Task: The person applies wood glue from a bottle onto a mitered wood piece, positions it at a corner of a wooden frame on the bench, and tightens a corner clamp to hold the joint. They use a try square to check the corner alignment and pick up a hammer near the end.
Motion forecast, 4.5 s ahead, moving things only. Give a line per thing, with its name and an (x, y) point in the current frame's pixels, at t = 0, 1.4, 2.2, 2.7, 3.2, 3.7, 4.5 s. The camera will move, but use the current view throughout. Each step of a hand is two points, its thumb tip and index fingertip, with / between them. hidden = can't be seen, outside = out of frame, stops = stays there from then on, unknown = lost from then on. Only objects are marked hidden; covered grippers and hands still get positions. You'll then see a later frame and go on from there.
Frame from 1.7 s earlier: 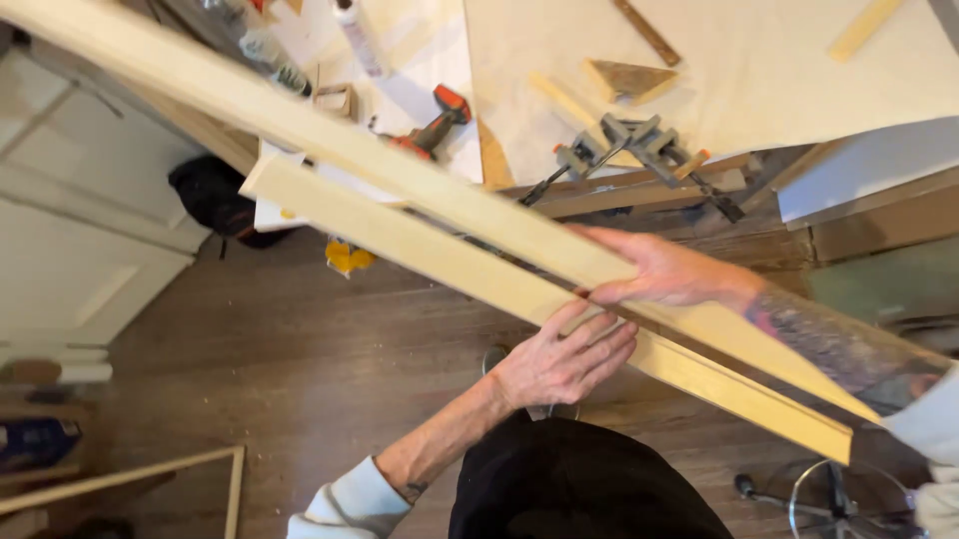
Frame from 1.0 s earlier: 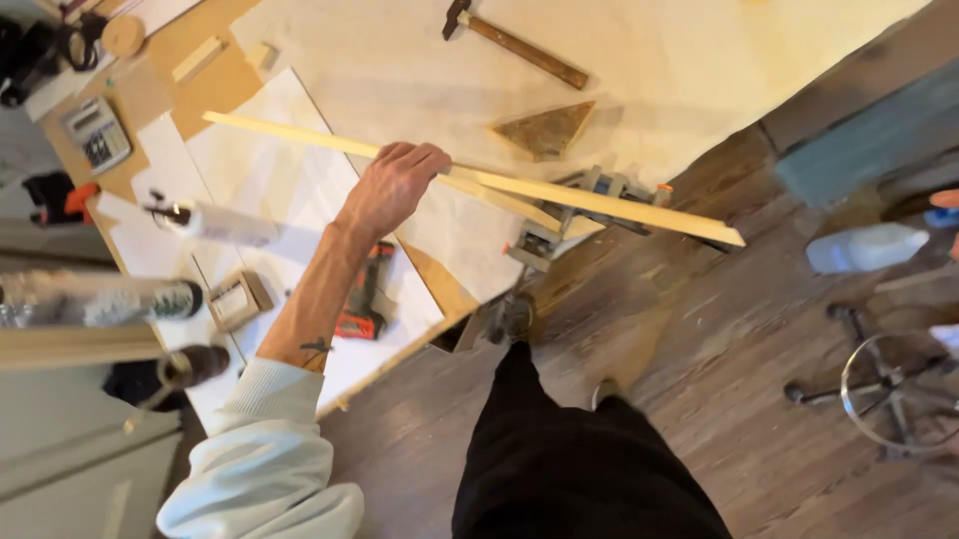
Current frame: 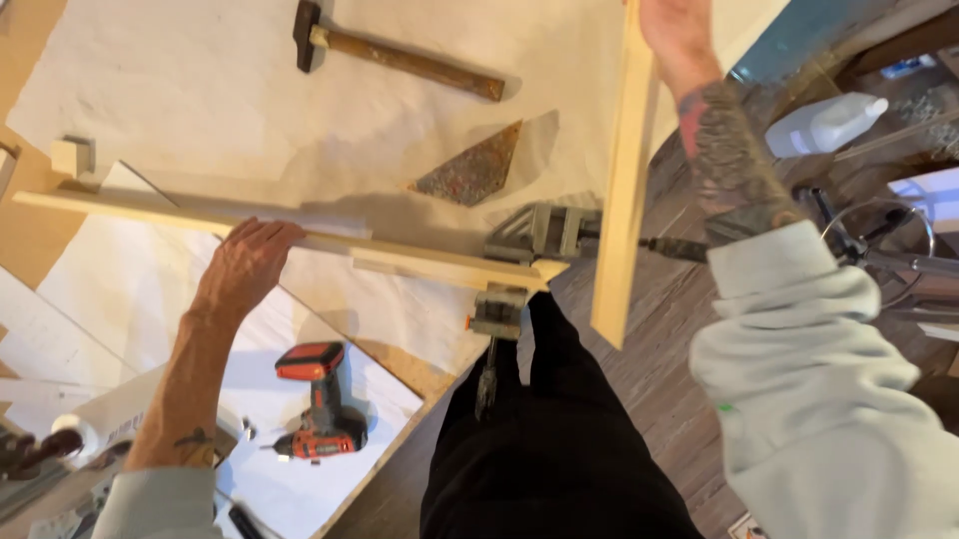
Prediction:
shorter mitered wood strip: (300, 238) (273, 236) (273, 236) (273, 236) (308, 247) (302, 240) (302, 240)
longer mitered wood strip: (640, 60) (599, 62) (551, 148) stops
rusty triangular metal plate: (477, 169) (488, 178) (520, 217) (518, 233) (509, 241) stops
left hand: (283, 254)/(296, 241) (465, 167)/(467, 131) (505, 205)/(517, 179) (503, 230)/(508, 199) (384, 300)/(406, 279) (344, 278)/(338, 251) (381, 302)/(373, 280)
right hand: outside/(634, 0) (622, 87)/(628, 93) (629, 50)/(644, 50) (678, 231)/(714, 197) (497, 396)/(510, 376) (488, 381)/(504, 366) (498, 368)/(512, 362)

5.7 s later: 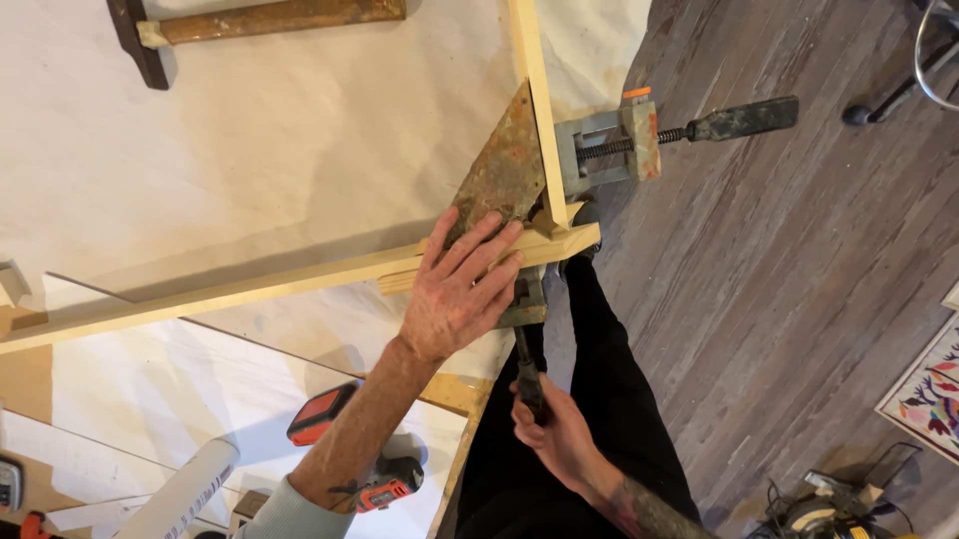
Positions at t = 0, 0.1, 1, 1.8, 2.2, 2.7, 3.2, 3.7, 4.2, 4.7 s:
rusty triangular metal plate: (503, 172) (505, 171) (496, 176) (496, 176) (511, 172) (508, 171) (506, 172) (506, 175) (498, 183) (423, 227)
gray corner clamp with two screw handles: (557, 207) (559, 207) (555, 210) (558, 211) (568, 209) (564, 206) (563, 206) (566, 205) (572, 207) (455, 208)
short wood spacer strip: (491, 260) (493, 258) (491, 256) (491, 256) (499, 259) (495, 258) (494, 258) (494, 261) (482, 262) (410, 286)
left hand: (507, 273)/(516, 258) (509, 273)/(517, 258) (383, 253)/(380, 215) (464, 283)/(467, 232) (496, 285)/(523, 251) (498, 278)/(521, 252) (495, 278)/(519, 252) (495, 278)/(518, 253) (494, 285)/(504, 262) (39, 399)/(18, 403)
right hand: (544, 384)/(518, 389) (541, 381)/(512, 391) (541, 390)/(531, 383) (533, 399)/(541, 373) (552, 382)/(539, 375) (543, 384)/(537, 379) (550, 377)/(529, 383) (548, 376)/(525, 391) (555, 374)/(526, 376) (476, 344)/(470, 337)

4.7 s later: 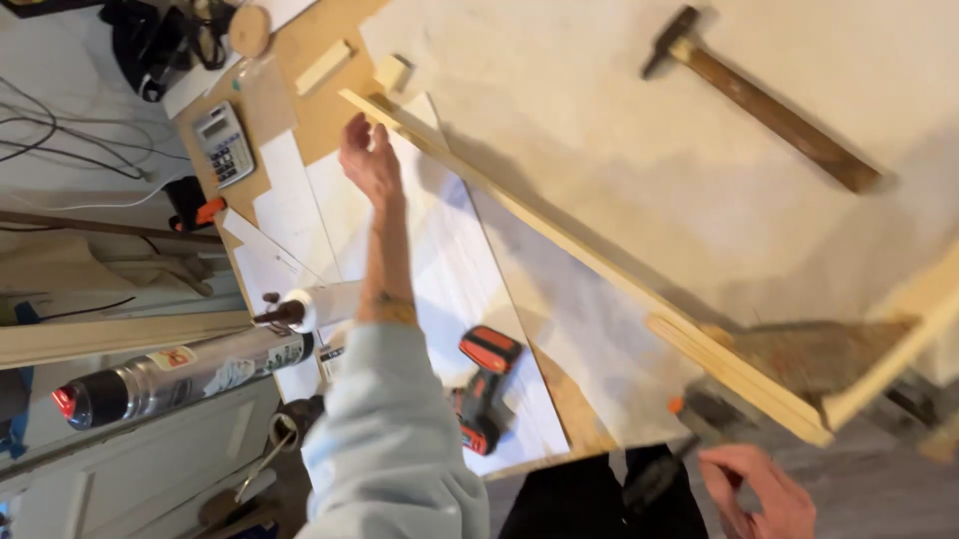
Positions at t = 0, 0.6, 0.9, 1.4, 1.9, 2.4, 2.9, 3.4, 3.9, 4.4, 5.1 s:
shorter mitered wood strip: (562, 240) (560, 240) (559, 236) (556, 232) (564, 226) (588, 203) stops
rusty triangular metal plate: (809, 356) (809, 356) (809, 356) (809, 356) (809, 356) (809, 356) (906, 366) (893, 357) (893, 355) (874, 349) (875, 347)
gray corner clamp with two screw handles: (802, 404) (802, 404) (802, 404) (802, 404) (802, 404) (802, 404) (802, 404) (859, 404) (851, 402) (836, 397) (870, 406)
short wood spacer strip: (737, 377) (737, 377) (737, 377) (737, 377) (737, 377) (737, 377) (798, 393) (796, 389) (798, 388) (793, 386) (790, 381)
small wood block: (391, 72) (391, 72) (391, 72) (413, 85) (406, 103) (443, 84) (503, 52) stops
left hand: (379, 121)/(367, 109) (403, 66)/(397, 42) (313, 77)/(317, 69) (429, 115)/(389, 85) (414, 123)/(387, 108) (481, 54)/(445, 37) (813, 417)/(859, 416) (812, 414)/(856, 412) (813, 416)/(857, 416) (797, 405)/(845, 414) (803, 409)/(850, 405)
right hand: (715, 457)/(713, 446) (548, 245)/(542, 205) (554, 240)/(540, 206) (552, 230)/(542, 196) (554, 224)/(547, 190) (586, 458)/(592, 435) (669, 492)/(683, 478) (646, 478)/(652, 470) (672, 479)/(634, 464) (679, 483)/(636, 457) (835, 439)/(842, 421)

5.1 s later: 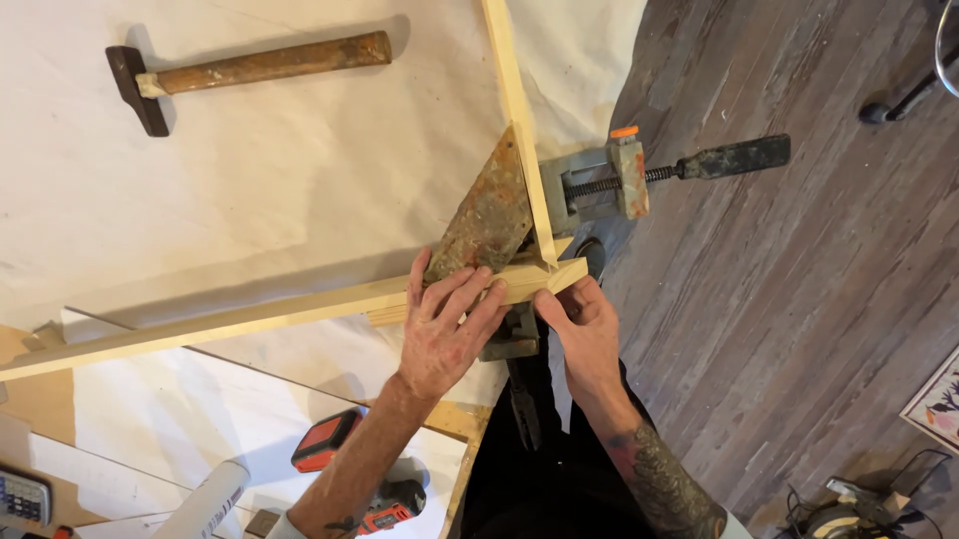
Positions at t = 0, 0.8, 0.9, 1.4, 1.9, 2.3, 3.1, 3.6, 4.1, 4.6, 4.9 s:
rusty triangular metal plate: (490, 214) (492, 211) (491, 210) (488, 213) (489, 215) (493, 219) (491, 217) (492, 227) (487, 212) (478, 201) (417, 325)
gray corner clamp with two screw handles: (548, 240) (548, 240) (548, 240) (548, 240) (548, 240) (550, 244) (548, 242) (543, 248) (540, 238) (534, 299) (534, 299)
short wood spacer strip: (482, 292) (484, 294) (481, 293) (483, 294) (485, 295) (482, 299) (483, 296) (409, 373) stops
left hand: (500, 307)/(501, 284) (501, 308)/(499, 284) (501, 307)/(498, 285) (502, 308)/(497, 285) (503, 308)/(495, 292) (501, 312)/(492, 296) (501, 314)/(494, 296) (509, 330)/(515, 222) (518, 314)/(508, 221) (520, 304)/(511, 229) (483, 264)/(442, 206)
right hand: (543, 295)/(548, 267) (552, 294)/(550, 270) (555, 300)/(558, 274) (547, 292)/(547, 270) (561, 342)/(569, 312) (524, 430)/(509, 435) (518, 404)/(497, 408) (495, 406)/(493, 416) (489, 397)/(499, 418) (606, 122)/(572, 147) outside

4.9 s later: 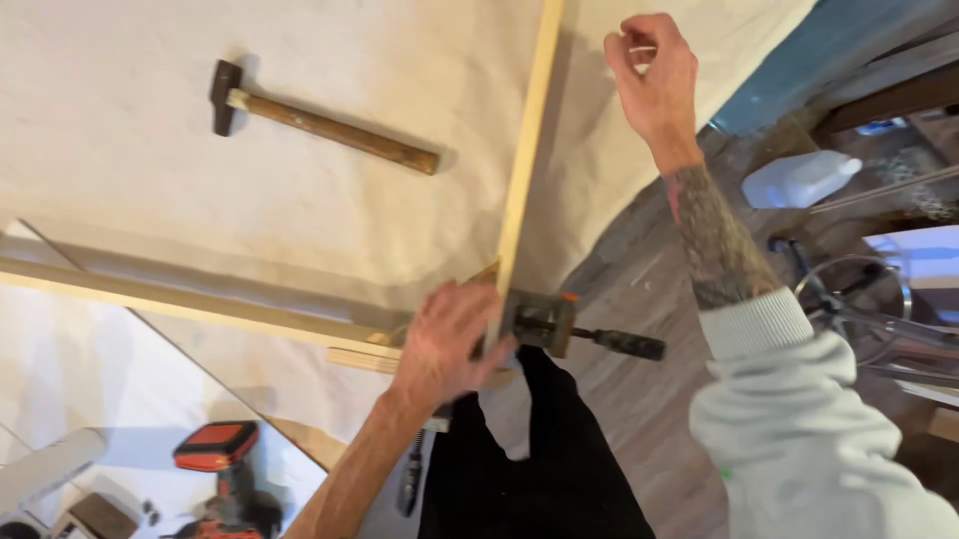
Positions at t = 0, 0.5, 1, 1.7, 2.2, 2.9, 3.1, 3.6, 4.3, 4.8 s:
longer mitered wood strip: (539, 82) (508, 42) (493, 22) (506, 37) (501, 39) (498, 53) (504, 69) (560, 159) (542, 229) (546, 214)
rusty triangular metal plate: (472, 292) (472, 292) (472, 292) (472, 292) (472, 292) (472, 292) (472, 292) (472, 292) (505, 333) (502, 330)
left hand: (509, 349)/(497, 296) (516, 162)/(472, 123) (494, 135)/(478, 111) (505, 133)/(490, 109) (503, 133)/(488, 107) (507, 142)/(480, 119) (521, 165)/(473, 130) (526, 431)/(502, 366) (515, 405)/(537, 361) (516, 405)/(533, 364)
right hand: (608, 48)/(621, 36) outside outside outside outside (523, 6)/outside (576, 47)/(570, 16) (597, 233)/(588, 218) (558, 205)/(546, 194) (636, 330)/(640, 299)

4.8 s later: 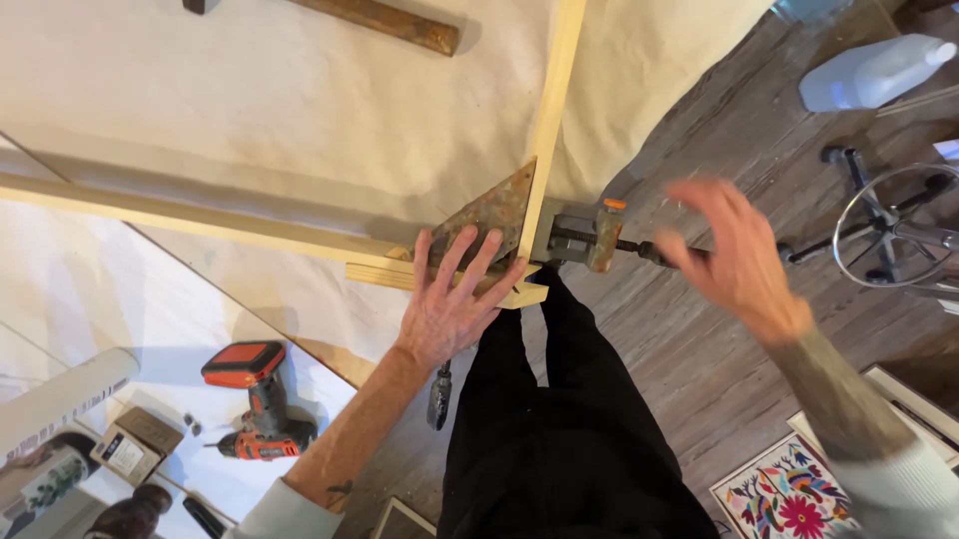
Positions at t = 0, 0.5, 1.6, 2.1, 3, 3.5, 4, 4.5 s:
right hand: (653, 228)/(665, 188) (682, 249)/(671, 248) (698, 240)/(682, 275) (683, 258)/(679, 243) (674, 249)/(681, 257) (631, 260)/(654, 247) (650, 259)/(673, 246) (635, 272)/(654, 242)

